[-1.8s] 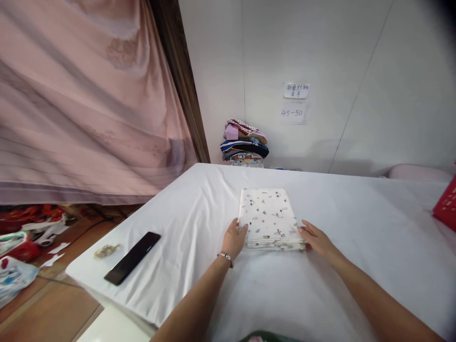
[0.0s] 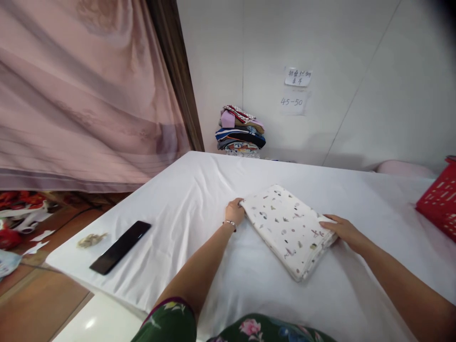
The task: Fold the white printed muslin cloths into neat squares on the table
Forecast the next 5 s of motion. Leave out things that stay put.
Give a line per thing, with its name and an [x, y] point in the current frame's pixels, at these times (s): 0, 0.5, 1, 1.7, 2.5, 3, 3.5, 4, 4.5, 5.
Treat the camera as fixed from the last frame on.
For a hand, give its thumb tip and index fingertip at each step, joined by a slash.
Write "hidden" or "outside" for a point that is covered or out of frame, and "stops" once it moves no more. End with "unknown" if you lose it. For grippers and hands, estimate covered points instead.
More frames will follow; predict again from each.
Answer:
folded white printed muslin cloth: [287, 229] [291, 243] [293, 245] [291, 244] [290, 240] [292, 233] [289, 228] stops
left hand: [240, 208]/[244, 201] [237, 222]/[242, 214] [269, 227]/[265, 211] unknown
right hand: [322, 222]/[322, 217] [325, 227]/[326, 216] [278, 221]/[276, 205] [272, 210]/[270, 198] [321, 227]/[322, 225] [315, 213]/[317, 207] [294, 249]/[292, 228] [339, 235]/[333, 235] [328, 240]/[335, 249] [325, 243]/[334, 251]

